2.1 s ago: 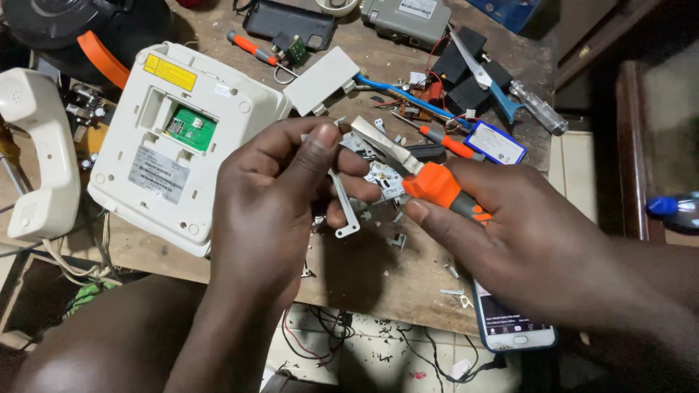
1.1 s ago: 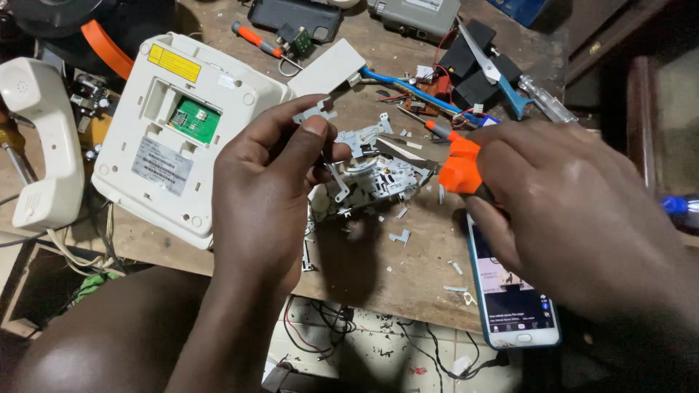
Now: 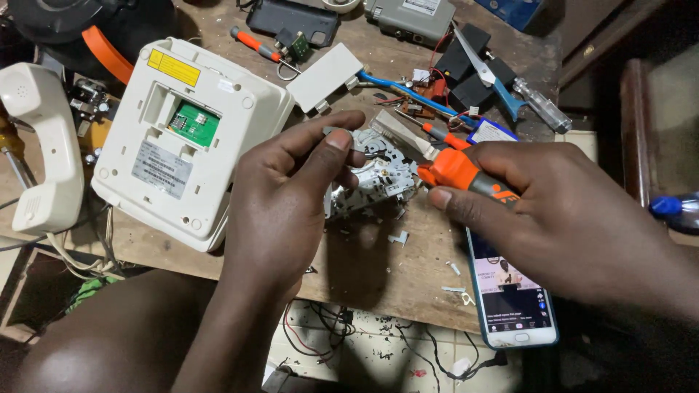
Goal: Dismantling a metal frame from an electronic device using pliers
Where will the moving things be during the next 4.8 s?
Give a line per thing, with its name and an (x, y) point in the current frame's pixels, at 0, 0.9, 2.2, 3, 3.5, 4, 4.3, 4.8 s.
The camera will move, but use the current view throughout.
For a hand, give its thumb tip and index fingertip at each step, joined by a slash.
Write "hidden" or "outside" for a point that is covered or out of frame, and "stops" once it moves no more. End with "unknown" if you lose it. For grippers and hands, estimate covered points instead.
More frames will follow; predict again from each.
orange-handled pliers: (452, 170) (444, 182) (442, 183) (435, 183) (437, 181) (441, 181) (439, 184) (439, 190)
small thin metal bracket: (336, 158) (347, 145) (353, 145) (349, 146) (340, 142) (344, 147) stops
left hand: (344, 135)/(364, 117) (324, 114)/(345, 124) (341, 135)/(342, 141) (333, 124)/(330, 143) (329, 130)/(329, 132) (330, 131)/(340, 131) (330, 130)/(348, 133) (330, 129)/(343, 146)
right hand: (435, 195)/(488, 224) (428, 207)/(455, 206) (433, 205)/(467, 206) (424, 201)/(454, 202) (415, 211)/(455, 223) (417, 209)/(463, 223) (415, 213)/(459, 226) (414, 213)/(457, 220)

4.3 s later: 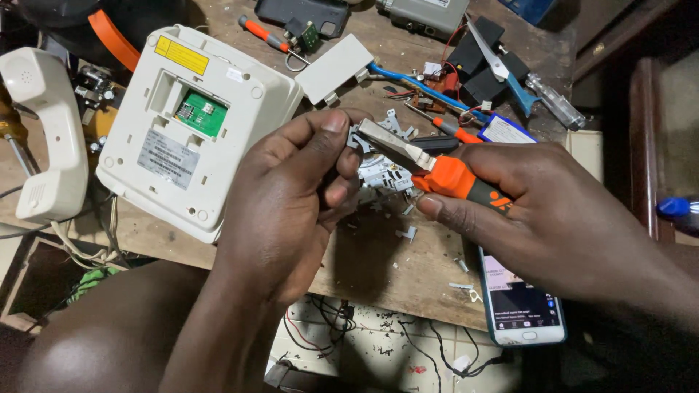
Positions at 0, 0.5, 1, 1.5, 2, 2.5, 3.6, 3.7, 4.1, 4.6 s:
orange-handled pliers: (449, 178) (449, 185) (455, 181) (450, 183) (464, 188) (449, 184) (451, 176) (450, 177) (450, 178) (448, 183)
small thin metal bracket: (354, 140) (352, 140) (358, 135) (352, 139) (350, 145) (343, 129) (351, 132) stops
left hand: (341, 120)/(358, 124) (342, 118)/(353, 136) (346, 111)/(364, 120) (347, 113)/(350, 124) (349, 116)/(375, 131) (329, 112)/(349, 104) (344, 119)/(367, 113) (344, 119)/(363, 137) (343, 120)/(365, 137) (343, 121)/(359, 152)
right hand: (423, 207)/(468, 221) (423, 207)/(466, 215) (432, 203)/(475, 206) (429, 204)/(471, 212) (433, 219)/(426, 213) (429, 212)/(456, 229) (440, 202)/(459, 192) (438, 205)/(455, 189) (438, 207)/(452, 187) (441, 206)/(452, 195)

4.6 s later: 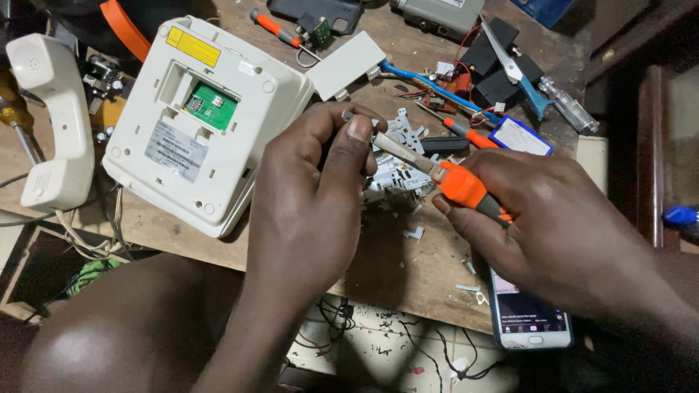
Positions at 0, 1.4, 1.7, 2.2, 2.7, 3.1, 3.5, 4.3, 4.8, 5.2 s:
orange-handled pliers: (461, 186) (465, 186) (467, 193) (466, 183) (484, 141) (481, 157) (473, 171) stops
small thin metal bracket: (372, 129) (373, 116) (355, 152) (366, 139) (319, 119) (357, 127) (351, 151) (364, 139) (371, 137) (367, 142)
left hand: (362, 119)/(375, 151) (356, 89)/(367, 118) (351, 111)/(365, 131) (363, 115)/(384, 124) (346, 109)/(363, 122) (353, 112)/(372, 97) (357, 109)/(378, 94) (362, 119)/(385, 110) (363, 121)/(390, 114) (378, 131)/(392, 120)
right hand: (453, 209)/(464, 198) (462, 211)/(485, 203) (463, 216)/(470, 203) (447, 201)/(478, 205) (463, 163)/(494, 176) (465, 187)/(482, 184) (456, 204)/(448, 174) (458, 205)/(457, 167) (457, 206)/(462, 173) (464, 203)/(461, 163)

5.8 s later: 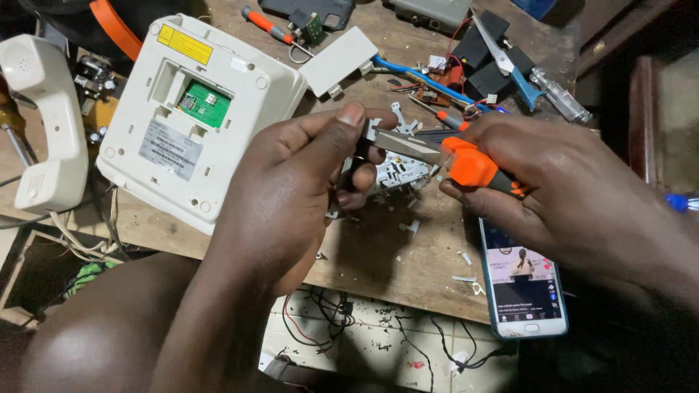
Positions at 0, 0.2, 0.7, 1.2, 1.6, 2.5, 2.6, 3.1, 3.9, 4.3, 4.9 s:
orange-handled pliers: (470, 164) (469, 159) (451, 166) (448, 165) (451, 165) (469, 158) (469, 157) (468, 158) (452, 167) (447, 171) (451, 177)
small thin metal bracket: (363, 138) (372, 125) (355, 112) (362, 114) (349, 108) (367, 122) (371, 119) (368, 123) (340, 110) (346, 123) (353, 138)
left hand: (357, 112)/(381, 129) (360, 113)/(392, 122) (347, 126)/(365, 103) (346, 93)/(354, 117) (318, 71)/(356, 118) (357, 106)/(395, 105) (361, 111)/(390, 108) (357, 111)/(391, 112) (350, 109)/(368, 113) (369, 97)/(372, 106) (338, 97)/(376, 128)
right hand: (456, 191)/(464, 168) (443, 177)/(471, 174) (448, 181)/(456, 176) (445, 183)/(453, 171) (442, 179)/(457, 174) (442, 174)/(463, 175) (442, 179)/(455, 171) (441, 183)/(446, 168) (443, 180)/(455, 177) (453, 189)/(457, 182) (438, 184)/(451, 180)

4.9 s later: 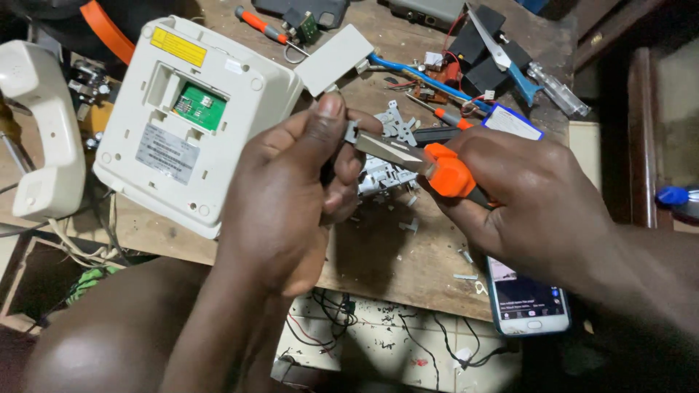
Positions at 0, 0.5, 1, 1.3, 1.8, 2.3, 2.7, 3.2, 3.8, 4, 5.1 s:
orange-handled pliers: (449, 172) (445, 160) (444, 164) (449, 162) (452, 169) (458, 161) (459, 161) (456, 161) (442, 164) (453, 163) (449, 163)
small thin metal bracket: (348, 135) (349, 118) (366, 123) (351, 104) (346, 133) (349, 121) (350, 123) (352, 120) hidden hidden (353, 120)
left hand: (332, 95)/(372, 125) (334, 112)/(365, 109) (358, 93)/(359, 101) (325, 83)/(346, 94) (328, 97)/(370, 118) (322, 87)/(372, 107) (326, 91)/(368, 121) (328, 92)/(375, 116) (381, 106)/(365, 99) (362, 80)/(361, 100) (336, 112)/(362, 102)
right hand: (436, 180)/(449, 176) (434, 175)/(451, 175) (442, 182)/(451, 177) (442, 175)/(458, 169) (433, 173)/(464, 183) (436, 176)/(441, 164) (436, 174)/(456, 175) (435, 169)/(465, 181) (446, 186)/(451, 176) (454, 182)/(460, 170) (441, 176)/(464, 181)

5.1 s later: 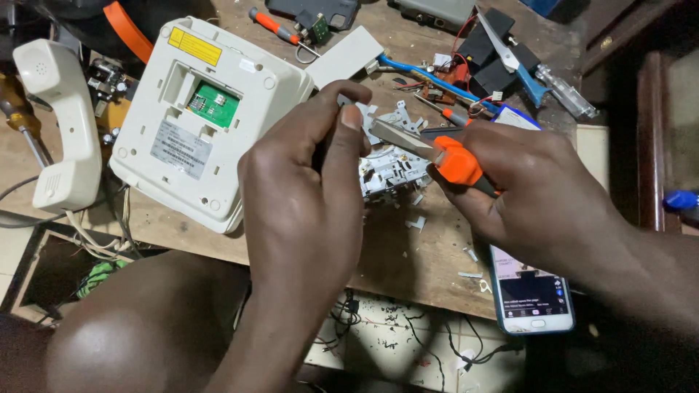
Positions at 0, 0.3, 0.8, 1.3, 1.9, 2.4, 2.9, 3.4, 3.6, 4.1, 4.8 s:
orange-handled pliers: (457, 163) (451, 172) (461, 166) (465, 165) (457, 167) (478, 164) (462, 159) (459, 163) (459, 164) (463, 167) (462, 170)
small thin metal bracket: (364, 118) (366, 114) (370, 106) (369, 123) (376, 122) (383, 121) (366, 114) (367, 115) (374, 117) (367, 115) (368, 120)
left hand: (348, 110)/(373, 101) (359, 117)/(378, 78) (353, 78)/(373, 100) (352, 100)/(392, 108) (358, 103)/(380, 78) (371, 110)/(409, 108) (346, 91)/(373, 89) (355, 101)/(374, 89) (362, 105)/(379, 91) (366, 114)/(382, 94) (361, 119)/(387, 110)
right hand: (448, 176)/(471, 180) (450, 192)/(461, 194) (461, 179)/(480, 182) (448, 173)/(479, 185) (457, 185)/(466, 186) (447, 173)/(484, 185) (454, 177)/(482, 178) (435, 187)/(426, 197) (437, 190)/(450, 208) (444, 187)/(469, 200) (443, 193)/(447, 180)

